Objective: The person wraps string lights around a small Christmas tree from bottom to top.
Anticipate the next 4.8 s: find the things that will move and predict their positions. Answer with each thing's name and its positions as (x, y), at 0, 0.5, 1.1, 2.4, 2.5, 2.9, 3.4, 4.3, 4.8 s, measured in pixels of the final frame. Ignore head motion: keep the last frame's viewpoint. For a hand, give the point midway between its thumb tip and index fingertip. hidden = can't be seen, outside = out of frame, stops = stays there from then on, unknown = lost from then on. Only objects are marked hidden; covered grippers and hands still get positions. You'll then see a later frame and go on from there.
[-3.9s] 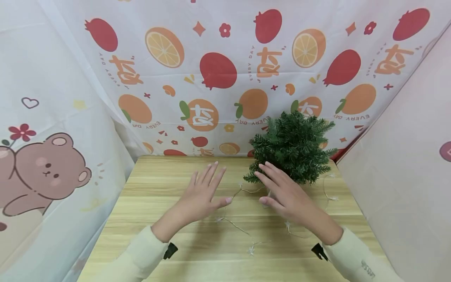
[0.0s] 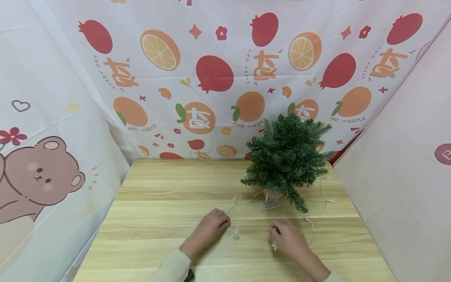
string lights with star bulbs: (261, 223) (273, 220) (274, 214) (282, 200) (284, 200) (289, 199) (296, 199) (300, 197) (306, 191)
left hand: (217, 225) (214, 202) (214, 180) (228, 170) (229, 172) (234, 176) (239, 183) (241, 179) (246, 179)
right hand: (257, 231) (272, 230) (276, 228) (312, 219) (317, 218) (330, 214) (342, 211) (351, 209) (360, 197)

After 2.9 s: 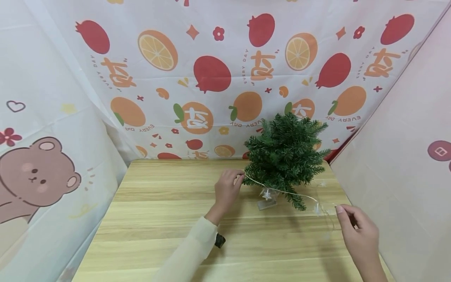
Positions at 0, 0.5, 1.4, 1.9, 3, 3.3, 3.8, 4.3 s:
string lights with star bulbs: (288, 193) (295, 194) (300, 192) (307, 187) (309, 191) (312, 191) stops
left hand: (233, 175) (237, 182) (239, 179) (245, 178) (252, 184) (288, 198) (325, 193) (327, 191)
right hand: (328, 211) (340, 208) (348, 206) (357, 193) (344, 194) (340, 193) (331, 193) (329, 194)

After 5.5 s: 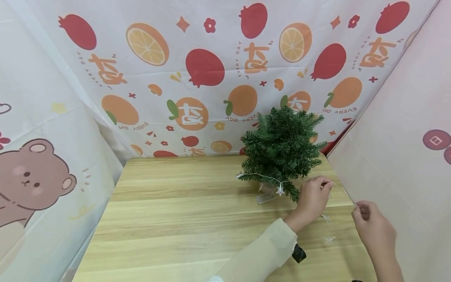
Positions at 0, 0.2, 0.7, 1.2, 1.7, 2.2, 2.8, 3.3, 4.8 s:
string lights with star bulbs: (321, 188) (323, 188) (329, 184) (332, 184) (336, 186) (341, 191) (340, 191) (335, 190) (347, 170)
left hand: (324, 183) (324, 182) (318, 180) (317, 182) (320, 182) (334, 184) (343, 188) (341, 185) (340, 135)
right hand: (349, 208) (357, 207) (376, 214) (394, 220) (375, 200) (353, 183) (346, 172) (342, 172) (331, 186)

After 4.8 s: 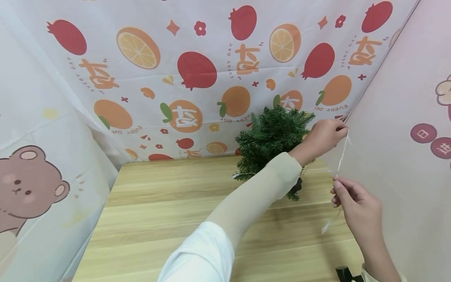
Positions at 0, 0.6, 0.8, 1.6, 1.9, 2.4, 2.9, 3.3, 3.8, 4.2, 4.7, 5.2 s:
string lights with star bulbs: (338, 166) (333, 153) (328, 152) (299, 142) (303, 143) (309, 147) (295, 138) (282, 135) (258, 129) (245, 137) (239, 138) (239, 148)
left hand: (331, 132) (336, 110) (333, 104) (304, 94) (330, 99) (340, 103) (305, 94) (285, 91) (267, 89) (258, 100) (249, 105) (246, 112)
right hand: (324, 182) (315, 173) (311, 172) (282, 156) (282, 157) (288, 159) (277, 150) (267, 139) (246, 126) (227, 136) (215, 141) (223, 156)

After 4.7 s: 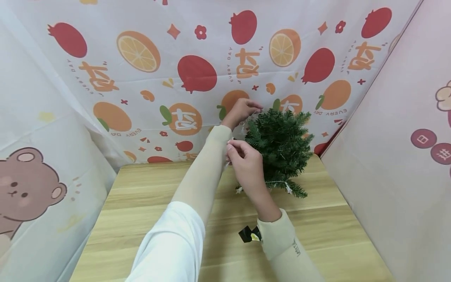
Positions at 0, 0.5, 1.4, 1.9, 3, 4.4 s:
string lights with star bulbs: (238, 141) (238, 151) (245, 165) (249, 170) (260, 173) (279, 163)
left hand: (249, 109) (246, 116) (224, 151) (236, 169) (250, 173) (263, 164)
right hand: (214, 145) (222, 159) (227, 184) (234, 188) (250, 189) (299, 159)

